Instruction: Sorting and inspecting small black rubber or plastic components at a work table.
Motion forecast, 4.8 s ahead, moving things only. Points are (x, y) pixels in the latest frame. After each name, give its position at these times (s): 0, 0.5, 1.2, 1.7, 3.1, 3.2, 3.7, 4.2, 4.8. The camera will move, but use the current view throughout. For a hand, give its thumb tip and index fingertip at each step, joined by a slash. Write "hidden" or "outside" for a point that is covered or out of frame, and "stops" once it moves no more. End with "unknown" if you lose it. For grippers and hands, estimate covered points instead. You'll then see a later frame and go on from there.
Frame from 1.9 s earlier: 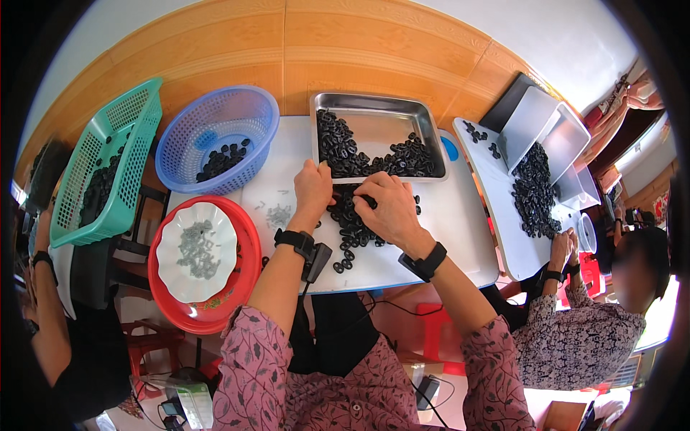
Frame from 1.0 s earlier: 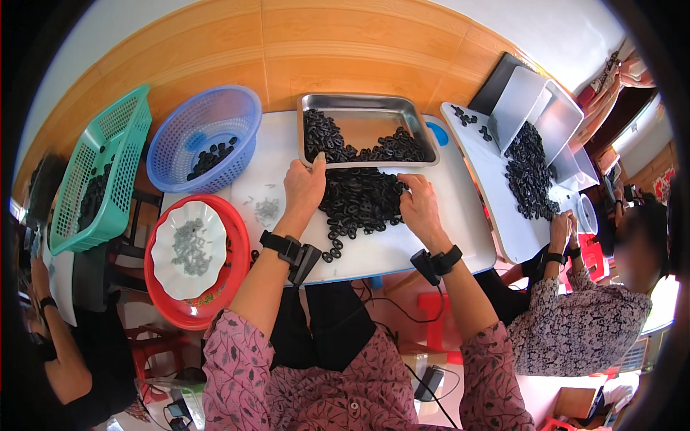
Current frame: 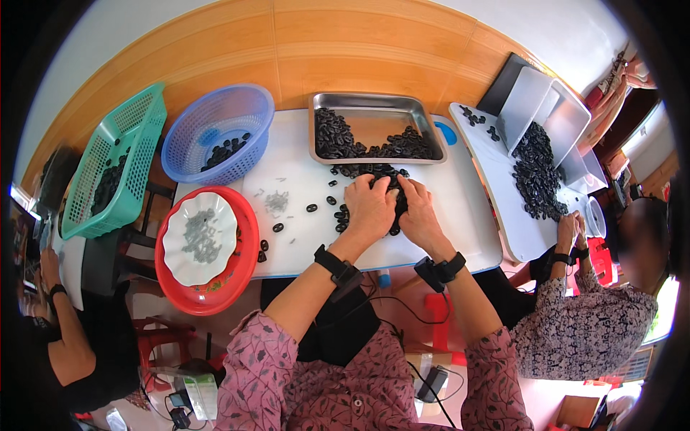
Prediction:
pile of black oval plastic parts: (390, 194) (384, 202) (384, 202) (378, 207) stops
left hand: (393, 194)/(388, 179) (361, 212)/(369, 195) (361, 228)/(364, 200) (343, 232)/(342, 210) (344, 266)/(337, 260) (344, 266)/(340, 261) (337, 266)/(332, 265) (334, 270)/(332, 267) (336, 276)/(332, 274)
right hand: (407, 212)/(401, 177) (414, 216)/(402, 179) (416, 219)/(410, 185) (414, 223)/(404, 189) (391, 239)/(418, 201) (394, 240)/(418, 202) (392, 263)/(401, 243) (364, 271)/(362, 266) (356, 276)/(353, 267)

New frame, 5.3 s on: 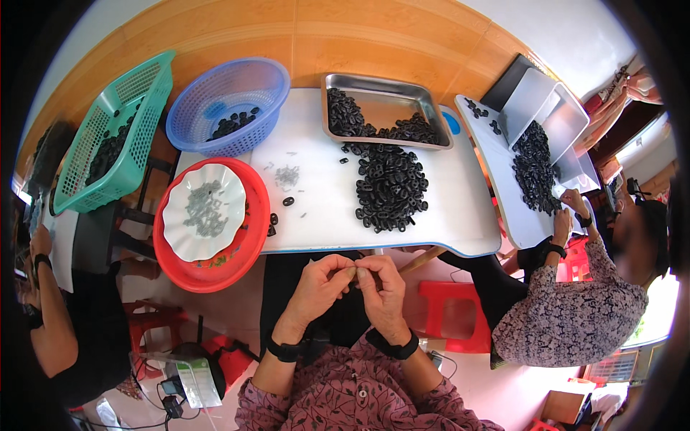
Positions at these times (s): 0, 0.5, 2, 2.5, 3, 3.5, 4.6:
black oval plastic piece: hidden hidden (380, 229) (379, 229) (378, 226) (372, 239) (348, 259)
left hand: (353, 270)/(355, 272) (354, 270)/(360, 269) (348, 262)/(354, 266) (340, 255)/(349, 262) (339, 256)/(349, 264) (337, 256)/(346, 259) (336, 255)/(345, 259)
right hand: (361, 271)/(361, 264) (363, 273)/(364, 266) (389, 231)/(388, 225) (386, 235)/(386, 228) (382, 232)/(385, 227) (375, 242)/(372, 241) (356, 263)/(351, 255)

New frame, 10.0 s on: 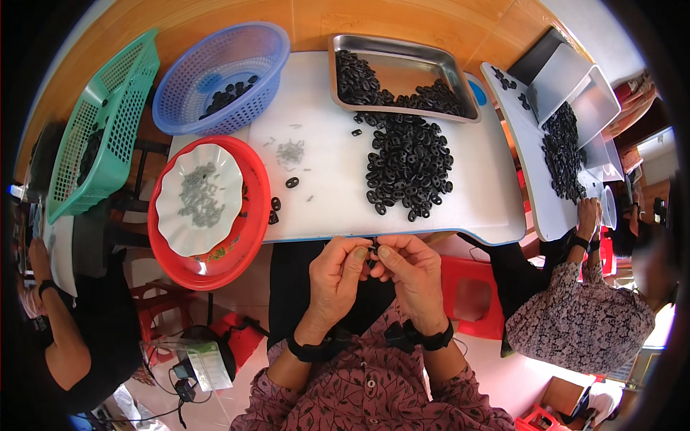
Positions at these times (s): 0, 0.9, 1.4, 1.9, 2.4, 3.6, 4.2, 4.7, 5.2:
black oval plastic piece: (375, 249) (389, 242) (399, 238) (402, 235) (397, 234) (386, 243) stops
black oval plastic shell: (381, 208) (382, 207) (383, 213) (377, 219) (378, 234) (374, 241) (377, 242) (379, 244) (382, 246)
left hand: (362, 250)/(367, 245) (387, 213)/(377, 199) (385, 217)/(378, 208) (373, 213)/(375, 207) (378, 247)/(379, 222) (372, 254)/(374, 229) (377, 256)/(379, 231) (381, 257)/(382, 233) (380, 259)/(383, 236)
right hand: (387, 248)/(382, 240) (398, 245)/(396, 237) (404, 243)/(401, 234) (406, 240)/(404, 230) (403, 240)/(399, 230) (392, 249)/(390, 238) stops

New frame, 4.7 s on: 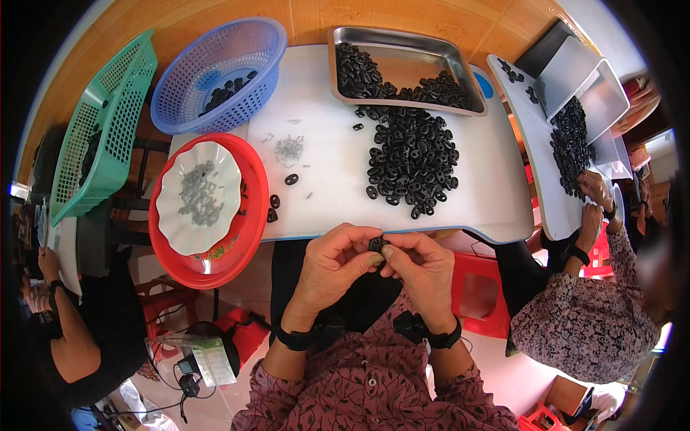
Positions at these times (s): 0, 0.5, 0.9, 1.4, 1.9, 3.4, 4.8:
black oval plastic piece: (383, 245) (383, 246) (382, 249) (384, 252) (384, 254) (387, 266) hidden
black oval plastic shell: (375, 245) (378, 246) (377, 248) (379, 252) (380, 254) (385, 266) hidden
left hand: (377, 257)/(379, 232) (377, 259)/(380, 235) (377, 260)/(381, 237) (379, 263)/(383, 240) (379, 263)/(383, 243) (387, 274)/(392, 257) (210, 96)/(215, 96)
right hand: (390, 248)/(387, 239) (389, 250)/(387, 241) (392, 252)/(385, 246) (392, 252)/(388, 254) (393, 254)/(390, 255) (393, 264)/(398, 265) (378, 249)/(377, 253)

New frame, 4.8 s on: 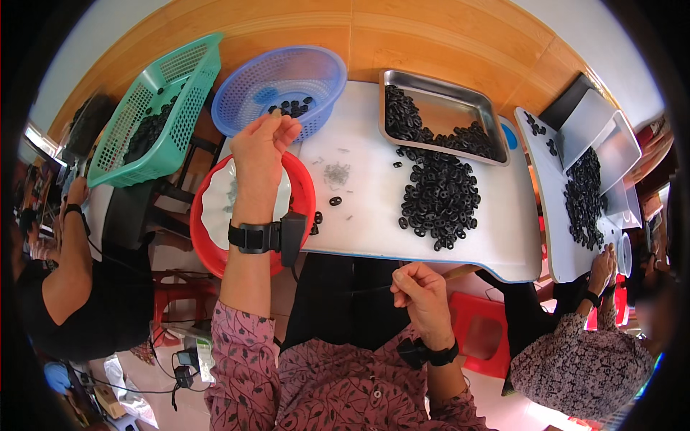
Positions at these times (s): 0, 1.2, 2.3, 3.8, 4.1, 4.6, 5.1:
tiny metal spring: (349, 218) (349, 218) (385, 253) (392, 257) stops
left hand: (277, 114)/(280, 114) (347, 231)/(345, 226) (376, 255)/(374, 252) (384, 257)/(382, 258) stops

